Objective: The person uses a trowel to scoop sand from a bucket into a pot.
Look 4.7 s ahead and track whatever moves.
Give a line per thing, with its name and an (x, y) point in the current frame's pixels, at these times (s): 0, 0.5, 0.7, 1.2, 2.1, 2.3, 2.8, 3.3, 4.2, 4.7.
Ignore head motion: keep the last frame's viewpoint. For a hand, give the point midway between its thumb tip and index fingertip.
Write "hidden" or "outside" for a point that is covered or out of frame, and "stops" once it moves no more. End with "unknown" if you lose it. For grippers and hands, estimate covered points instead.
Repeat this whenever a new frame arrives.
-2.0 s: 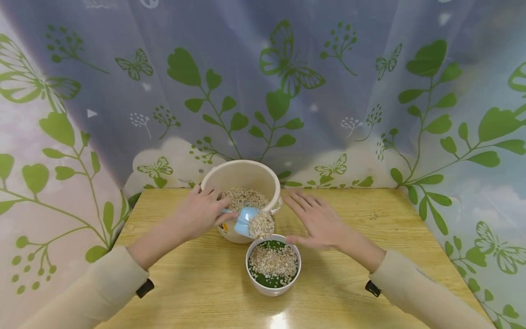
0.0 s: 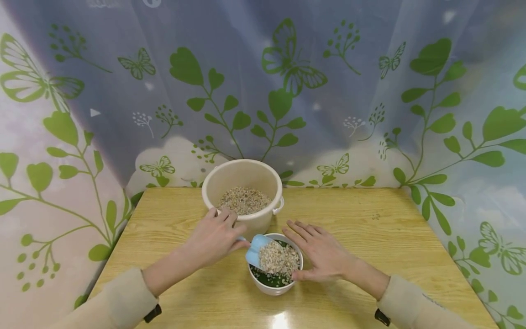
light blue plastic trowel: (259, 250) (258, 253) (258, 253) (260, 253) (257, 252) (255, 252) (251, 251) (249, 248) (257, 237) (259, 234)
left hand: (245, 236) (246, 238) (247, 238) (249, 238) (247, 236) (245, 235) (241, 233) (238, 231) (244, 225) (246, 223)

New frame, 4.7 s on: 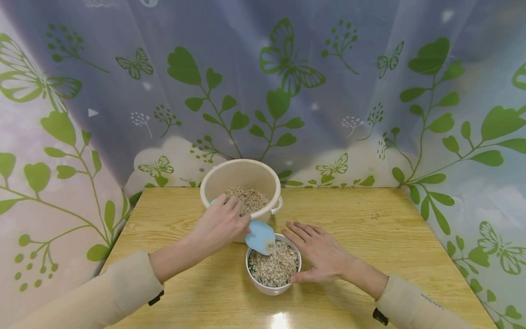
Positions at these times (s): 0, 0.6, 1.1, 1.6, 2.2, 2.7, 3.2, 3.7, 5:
light blue plastic trowel: (257, 234) (256, 235) (254, 238) (251, 228) (241, 211) (236, 194) (230, 188) (229, 186) (228, 190)
left hand: (244, 222) (243, 222) (241, 221) (235, 213) (226, 199) (218, 184) (218, 176) (217, 176) (223, 178)
right hand: (284, 248) (284, 248) (285, 248) (284, 248) (280, 232) (280, 211) (275, 198) (273, 189) (271, 185)

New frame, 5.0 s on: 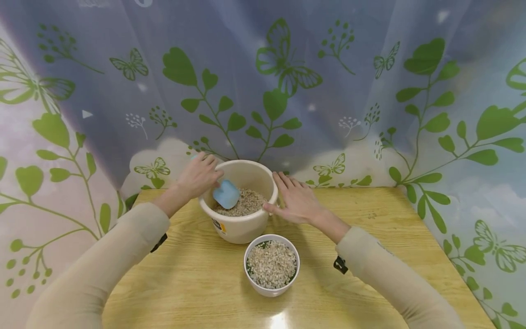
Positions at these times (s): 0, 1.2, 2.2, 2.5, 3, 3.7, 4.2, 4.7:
light blue plastic trowel: (225, 192) (218, 191) (221, 197) (223, 199) (224, 200) (227, 202) (229, 203) (234, 204)
left hand: (221, 180) (220, 180) (223, 185) (224, 189) (224, 190) (228, 192) (230, 193) (232, 194)

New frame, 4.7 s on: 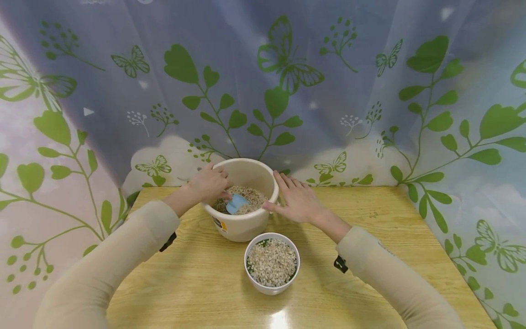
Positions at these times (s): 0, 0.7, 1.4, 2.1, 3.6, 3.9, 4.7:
left hand: (233, 192) (232, 192) (232, 187) (230, 185) (219, 189) (220, 188) (216, 195)
right hand: (269, 185) (269, 185) (269, 185) (269, 185) (270, 184) (272, 186) (277, 204)

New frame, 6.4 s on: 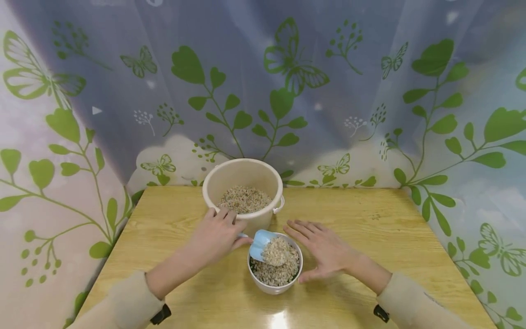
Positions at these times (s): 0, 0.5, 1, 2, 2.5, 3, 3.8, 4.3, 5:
light blue plastic trowel: (262, 245) (266, 247) (269, 247) (266, 244) (265, 240) (264, 237) (250, 236) (244, 236) (244, 237)
left hand: (248, 232) (252, 235) (257, 234) (255, 229) (253, 226) (251, 226) (236, 228) (231, 226) (229, 226)

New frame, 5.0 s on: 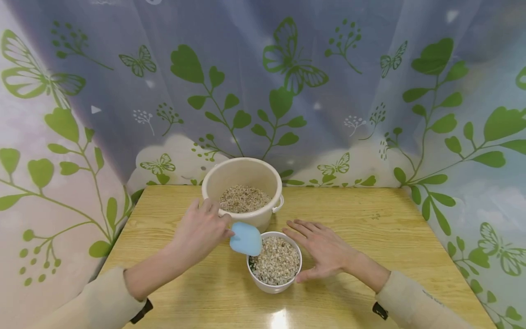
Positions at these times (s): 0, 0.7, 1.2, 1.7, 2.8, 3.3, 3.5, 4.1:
light blue plastic trowel: (243, 237) (241, 212) (236, 194) (233, 187) (230, 182) stops
left hand: (228, 226) (224, 201) (217, 185) (220, 177) (224, 171) stops
right hand: (287, 247) (287, 225) (281, 203) (276, 189) (273, 183) stops

